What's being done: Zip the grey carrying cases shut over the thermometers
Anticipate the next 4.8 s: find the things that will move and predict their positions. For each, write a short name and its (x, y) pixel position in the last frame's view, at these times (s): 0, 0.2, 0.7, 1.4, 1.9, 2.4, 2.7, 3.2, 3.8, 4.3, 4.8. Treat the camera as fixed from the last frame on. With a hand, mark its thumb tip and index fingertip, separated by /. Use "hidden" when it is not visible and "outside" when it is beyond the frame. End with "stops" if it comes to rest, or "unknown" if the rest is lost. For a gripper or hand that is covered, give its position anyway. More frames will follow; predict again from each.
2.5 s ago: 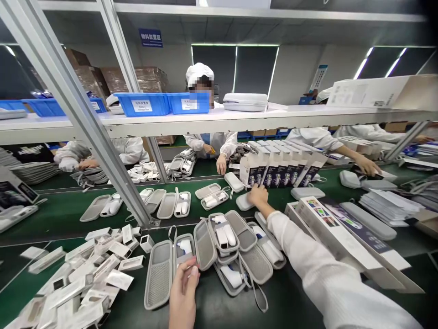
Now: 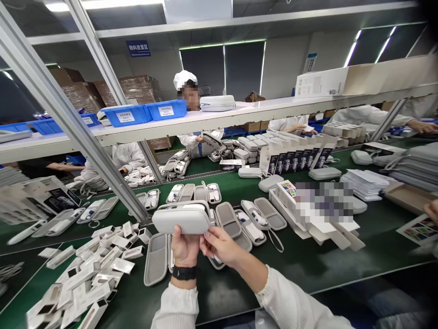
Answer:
grey zip carrying case: (181, 219) (176, 224) (206, 244) (214, 216) (261, 183) stops
grey zip carrying case: (207, 194) (207, 194) (207, 194) (207, 194) (221, 185) (220, 180) (167, 214) (169, 238) (166, 241) (169, 243) (168, 249)
left hand: (175, 224)/(189, 216) (170, 228)/(178, 216) (214, 261)/(207, 242) (209, 228)/(206, 225) (201, 230)/(200, 230) (197, 229)/(199, 229) (186, 227)/(195, 218) (176, 244)/(190, 227) (163, 243)/(174, 226) (163, 246)/(175, 233) (163, 250)/(170, 237)
right hand: (204, 231)/(201, 241) (207, 234)/(213, 245) (225, 232)/(231, 240) (224, 212)/(223, 209) (233, 189)/(238, 183) (236, 175)/(234, 179) (210, 225)/(209, 225) (202, 250)/(203, 263) (194, 257)/(198, 270) (193, 257)/(197, 270) (197, 257)/(201, 266)

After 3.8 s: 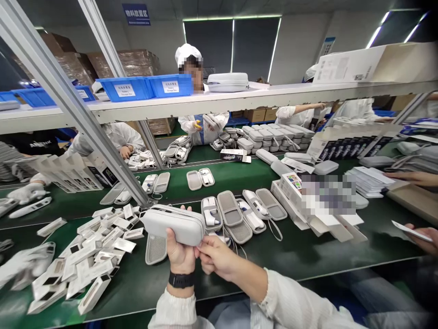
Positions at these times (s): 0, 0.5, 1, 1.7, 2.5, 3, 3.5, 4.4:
grey zip carrying case: (174, 225) (178, 228) (175, 233) (207, 246) (205, 225) (221, 168) (263, 176) (263, 176)
grey zip carrying case: (200, 178) (200, 178) (200, 178) (200, 178) (200, 178) (200, 178) (236, 158) (174, 229)
left hand: (167, 226)/(177, 210) (166, 229)/(177, 217) (166, 232)/(172, 221) (219, 258)/(212, 233) (218, 244)/(207, 223) (187, 223)/(186, 223) (190, 225)/(190, 227) (173, 233)/(185, 218)
right hand: (198, 241)/(201, 253) (197, 241)/(200, 253) (200, 241)/(204, 249) (218, 223)/(228, 234) (223, 240)/(214, 215) (224, 168)/(226, 170) (239, 174)/(242, 171) (209, 235)/(205, 237)

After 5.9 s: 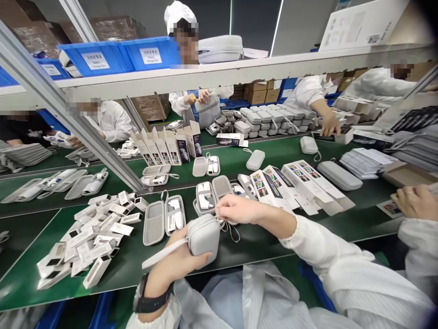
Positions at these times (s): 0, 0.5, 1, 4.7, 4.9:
grey zip carrying case: (203, 238) (195, 237) (203, 245) (243, 154) (243, 154)
grey zip carrying case: (206, 165) (206, 165) (206, 165) (195, 209) (185, 206)
left hand: (209, 252)/(207, 227) (198, 244)/(191, 226) (214, 265)/(200, 232) (191, 219)/(195, 207) (186, 216)/(185, 202)
right hand: (219, 216)/(228, 219) (217, 230)/(227, 235) (223, 237)/(234, 239) (217, 210)/(216, 215) (215, 213)/(215, 209)

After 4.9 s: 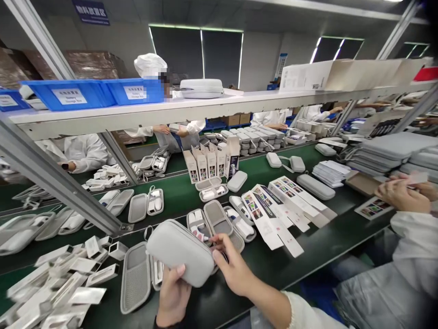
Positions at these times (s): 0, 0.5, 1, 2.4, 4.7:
grey zip carrying case: (179, 251) (175, 258) (163, 260) (170, 286) (230, 177)
left hand: (180, 262)/(176, 241) (171, 266)/(173, 244) (154, 273)/(158, 249) (171, 288)/(158, 269) (187, 229)/(207, 225)
right hand: (215, 253)/(213, 245) (202, 286)/(198, 278) (192, 279)/(192, 274) (208, 261)/(217, 272) (243, 197)/(239, 197)

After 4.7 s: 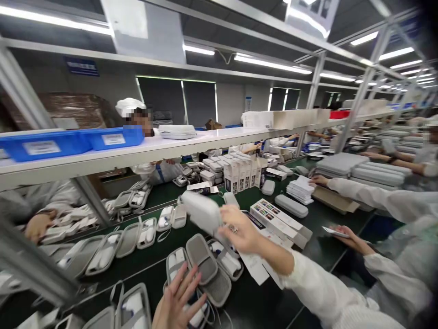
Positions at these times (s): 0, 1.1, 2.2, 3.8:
grey zip carrying case: (202, 212) (238, 209) stops
left hand: (162, 279)/(186, 269) outside/(145, 320) outside outside/(200, 328)
right hand: (218, 230)/(215, 230) outside outside (219, 305)/(217, 294)

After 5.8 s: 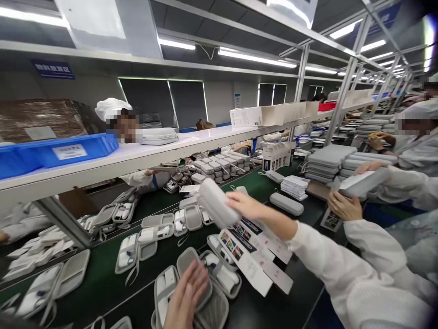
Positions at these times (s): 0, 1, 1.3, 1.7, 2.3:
grey zip carrying case: (219, 203) (252, 219) stops
left hand: (186, 280)/(194, 264) outside/(147, 326) outside/(147, 327) outside outside
right hand: (224, 200)/(224, 208) outside outside outside outside

